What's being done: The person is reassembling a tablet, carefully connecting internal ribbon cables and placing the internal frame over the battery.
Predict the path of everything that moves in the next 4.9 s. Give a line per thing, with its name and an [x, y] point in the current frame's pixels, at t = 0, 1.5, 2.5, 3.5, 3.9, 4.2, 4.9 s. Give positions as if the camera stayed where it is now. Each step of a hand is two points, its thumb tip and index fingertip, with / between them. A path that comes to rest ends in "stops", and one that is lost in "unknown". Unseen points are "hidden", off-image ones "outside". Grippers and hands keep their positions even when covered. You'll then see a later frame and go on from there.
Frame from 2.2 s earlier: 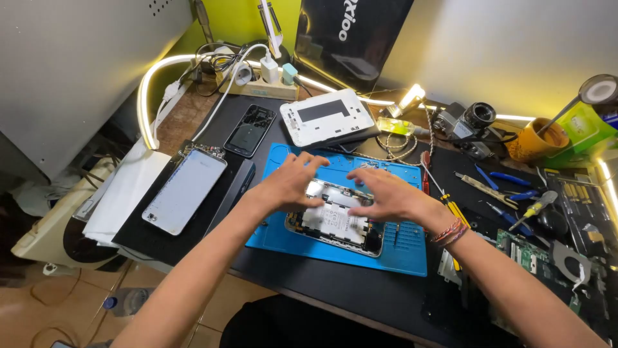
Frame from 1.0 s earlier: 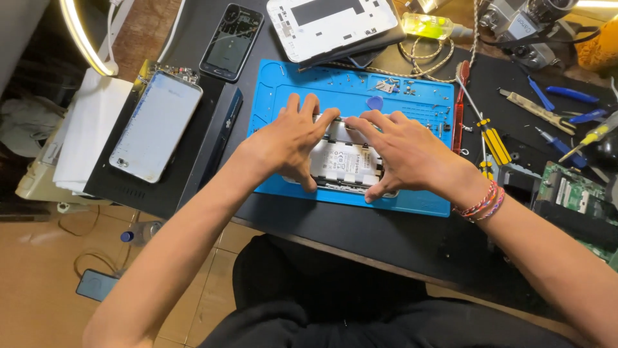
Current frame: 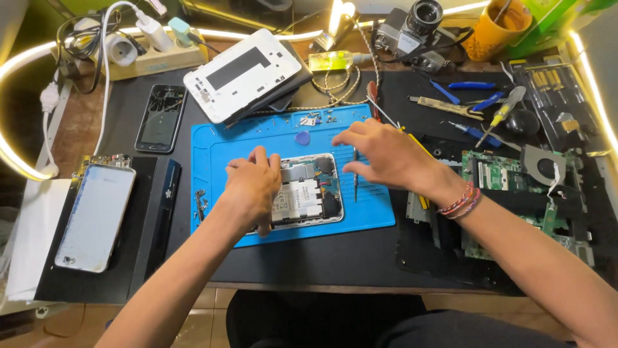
opened tablet with exposed battery: [288, 194] [278, 197] stops
slim metal precision screwdriver: [355, 177] [323, 161] [316, 163] [316, 153] [316, 150] stops
left hand: [261, 224]/[267, 174] [259, 239]/[257, 177] stops
right hand: [345, 170]/[340, 146] [320, 148]/[335, 149] [307, 149]/[330, 150] [316, 159]/[308, 165] [313, 157]/[322, 150] [303, 173]/[306, 150] [315, 157]/[326, 148]

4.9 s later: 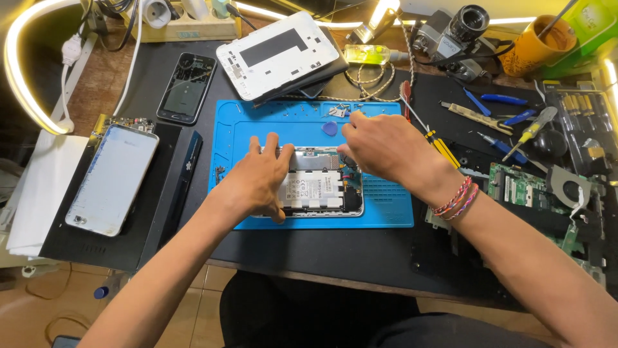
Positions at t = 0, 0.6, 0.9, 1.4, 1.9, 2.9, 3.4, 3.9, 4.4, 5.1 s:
slim metal precision screwdriver: [351, 141] [351, 144] [348, 147] [350, 150] [353, 143] [354, 143] [361, 137] [362, 146] [338, 134] [357, 118]
left hand: [277, 221]/[285, 156] [278, 223]/[284, 158] [283, 224]/[287, 157] [283, 226]/[288, 158] [284, 224]/[289, 157] [284, 223]/[289, 156] [282, 217]/[290, 152] [279, 222]/[289, 155] [274, 205]/[290, 150] [280, 196]/[297, 131]
right hand: [348, 147]/[360, 140] [347, 145]/[363, 137] [346, 153]/[340, 134] [367, 145]/[351, 145] [351, 153]/[350, 137] [350, 155]/[340, 131] [352, 142]/[364, 137] [360, 139]/[379, 138] [324, 141]/[347, 144] [340, 145]/[357, 149]

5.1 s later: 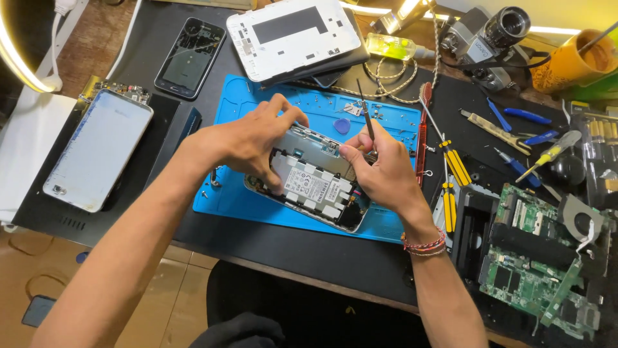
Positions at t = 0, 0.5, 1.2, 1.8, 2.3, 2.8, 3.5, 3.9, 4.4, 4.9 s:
opened tablet with exposed battery: [311, 177] [288, 172] [293, 179] [288, 179] stops
slim metal precision screwdriver: [368, 120] [345, 140] [338, 146] [312, 171] [302, 200] [277, 217] [274, 215] [277, 214] [276, 208] [278, 208]
left hand: [273, 193]/[300, 125] [300, 121]/[289, 85] [311, 128]/[309, 108] [285, 168]/[297, 162] [280, 198]/[287, 198] [245, 205]/[257, 205] [281, 218]/[277, 215] stops
right hand: [344, 146]/[363, 154] [324, 173]/[350, 169] [330, 160]/[352, 176] [315, 173]/[314, 171] [300, 199]/[300, 197] [269, 216]/[276, 221] [264, 218]/[261, 220] [269, 217]/[268, 217] [268, 213]/[267, 213] [272, 213]/[268, 212]

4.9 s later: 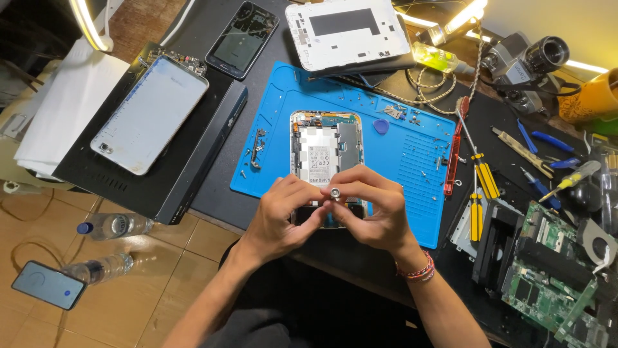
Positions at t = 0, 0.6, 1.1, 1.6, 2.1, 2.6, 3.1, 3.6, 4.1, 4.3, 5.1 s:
slim metal precision screwdriver: [334, 194] [334, 201] [332, 198] [334, 196] [339, 195] [362, 179] [384, 163] [372, 159] [344, 70] [346, 79] [389, 151]
white tablet back cover with black patch: [348, 31] [348, 31] [348, 31] [348, 31] [348, 31] [348, 31] [348, 31] [348, 31] [347, 31] [349, 46] [412, 98]
left hand: [332, 206]/[327, 206] [332, 207]/[327, 207] [333, 208]/[327, 211] [332, 207]/[327, 209] [319, 211]/[330, 204] [326, 197]/[327, 197] [342, 178]/[342, 176] [335, 179]/[328, 178] [332, 177]/[325, 178] [331, 177]/[325, 178] [336, 180]/[330, 181]
right hand: [327, 199]/[326, 197] [327, 203]/[328, 200] [329, 202]/[327, 200] [328, 202]/[330, 199] [334, 199]/[335, 197] [355, 180]/[360, 168] [393, 154]/[381, 156] [378, 156]/[358, 159] [342, 79]/[343, 60] [346, 84]/[348, 80] [404, 132]/[398, 155]

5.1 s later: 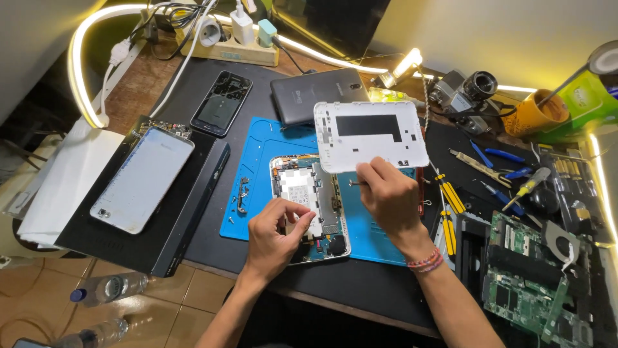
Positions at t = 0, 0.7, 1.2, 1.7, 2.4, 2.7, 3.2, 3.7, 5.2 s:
slim metal precision screwdriver: [356, 183] [428, 214] [404, 194] [374, 193] [354, 197] [354, 198] [353, 199] [346, 211] [308, 249]
white tablet back cover with black patch: [371, 135] [391, 194] [389, 189] stops
left hand: [313, 213]/[308, 215] [364, 217]/[368, 214] [345, 191]/[354, 179] [295, 210]/[297, 200] [288, 209]/[293, 204] [288, 211]/[294, 205] [289, 212]/[296, 207] [288, 212]/[296, 209] [271, 210]/[287, 211]
right hand: [366, 165]/[365, 185] [442, 210]/[427, 218] [400, 200]/[389, 188] [363, 195]/[353, 182] [345, 199]/[337, 188] [344, 202]/[335, 191] [345, 200]/[337, 193] [346, 207]/[339, 207] [299, 253]/[297, 252]

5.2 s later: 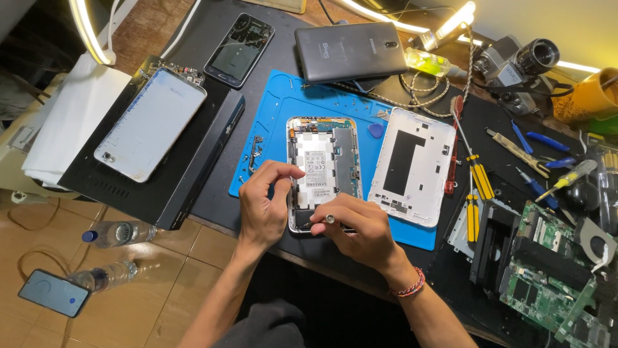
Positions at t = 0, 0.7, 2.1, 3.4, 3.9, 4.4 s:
slim metal precision screwdriver: [323, 221] [322, 221] [301, 229] [309, 218] stops
left hand: [284, 175]/[302, 177] [285, 176]/[302, 176] [288, 177]/[304, 180] [323, 229]/[310, 217] [324, 227]/[314, 212] [299, 214]/[309, 205]
right hand: [313, 224]/[310, 222] [311, 223]/[309, 222] [299, 230]/[297, 224] [300, 224]/[312, 217] [307, 224]/[323, 208] [306, 221]/[322, 209]

